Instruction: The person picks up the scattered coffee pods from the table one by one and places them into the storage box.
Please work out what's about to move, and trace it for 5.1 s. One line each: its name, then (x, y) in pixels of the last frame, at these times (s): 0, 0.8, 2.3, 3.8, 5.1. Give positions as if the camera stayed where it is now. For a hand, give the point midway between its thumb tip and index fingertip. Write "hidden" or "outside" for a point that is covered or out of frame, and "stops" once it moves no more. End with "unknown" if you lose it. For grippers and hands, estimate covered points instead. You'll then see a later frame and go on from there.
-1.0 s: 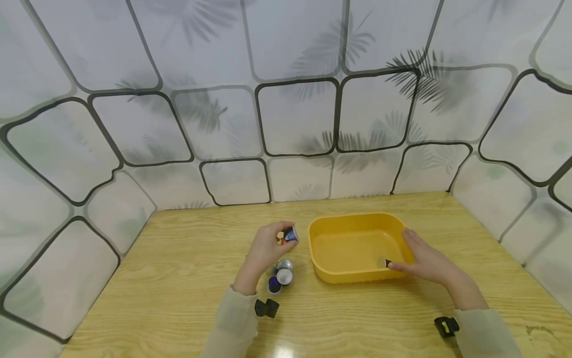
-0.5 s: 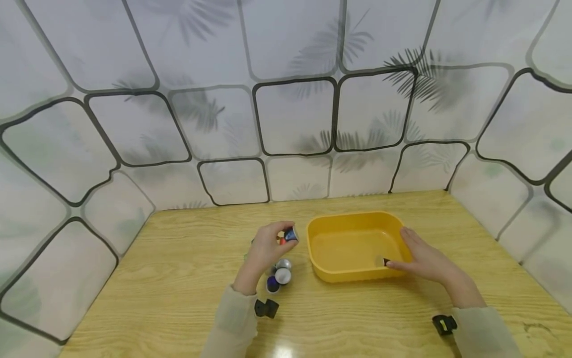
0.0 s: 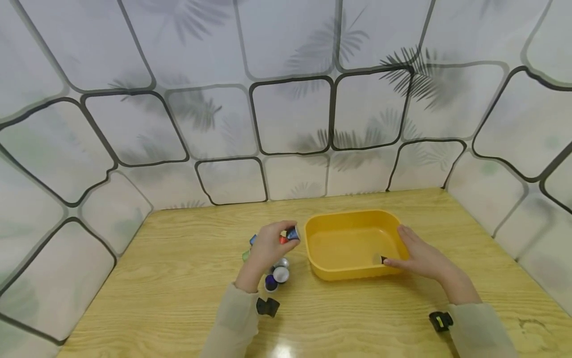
blue coffee pod: (293, 234) (309, 234) (355, 199) (382, 216) (378, 231)
left hand: (298, 231) (314, 231) (362, 199) (387, 216) (379, 235)

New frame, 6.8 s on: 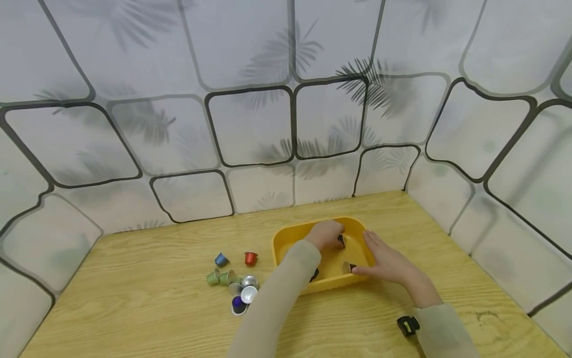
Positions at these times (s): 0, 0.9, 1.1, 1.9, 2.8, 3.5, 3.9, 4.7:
left hand: (342, 242) (342, 242) (343, 240) (355, 218) (335, 227) (329, 237) (326, 245) (307, 250)

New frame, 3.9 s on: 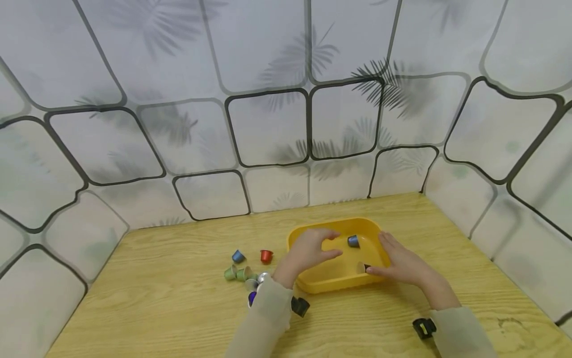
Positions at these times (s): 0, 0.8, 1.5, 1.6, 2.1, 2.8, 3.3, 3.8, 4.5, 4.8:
left hand: (340, 244) (322, 249) (297, 251) (292, 252) (274, 256) (259, 259) (249, 254) (241, 248) stops

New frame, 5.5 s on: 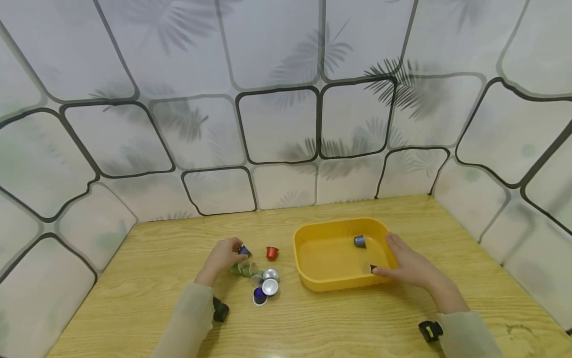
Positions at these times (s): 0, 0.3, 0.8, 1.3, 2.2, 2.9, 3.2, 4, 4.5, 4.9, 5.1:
blue coffee pod: (245, 252) (245, 252) (246, 253) (245, 255) (245, 255) (242, 250) (243, 248) (256, 244) (272, 241) (282, 239) (291, 239)
left hand: (246, 249) (246, 250) (248, 253) (248, 256) (249, 256) (244, 249) (245, 248) (259, 245) (275, 243) (285, 241) (294, 241)

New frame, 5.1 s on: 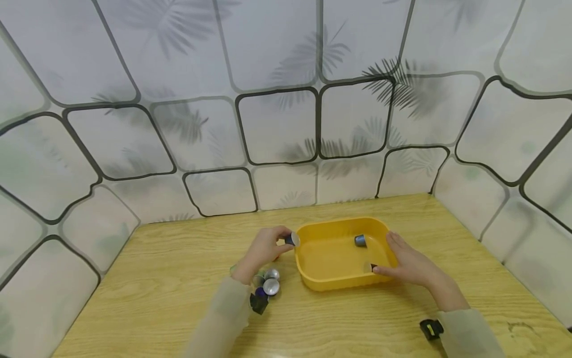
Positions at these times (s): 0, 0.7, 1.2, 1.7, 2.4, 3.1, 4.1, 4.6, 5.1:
blue coffee pod: (291, 239) (312, 241) (326, 245) (337, 249) (343, 256) (344, 265) (345, 269) stops
left hand: (294, 240) (313, 243) (328, 247) (338, 251) (346, 258) (346, 267) stops

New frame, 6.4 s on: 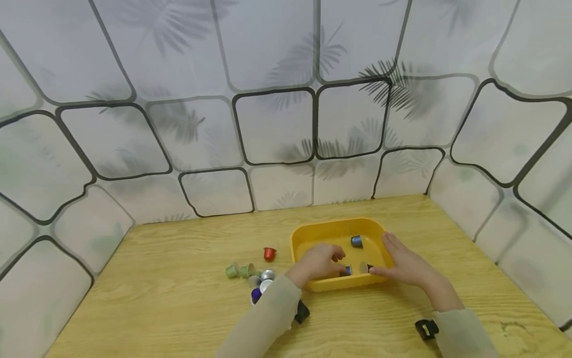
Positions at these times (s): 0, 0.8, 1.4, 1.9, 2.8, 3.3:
left hand: (345, 263) (343, 248) (321, 243) (295, 243) (253, 253) (240, 260)

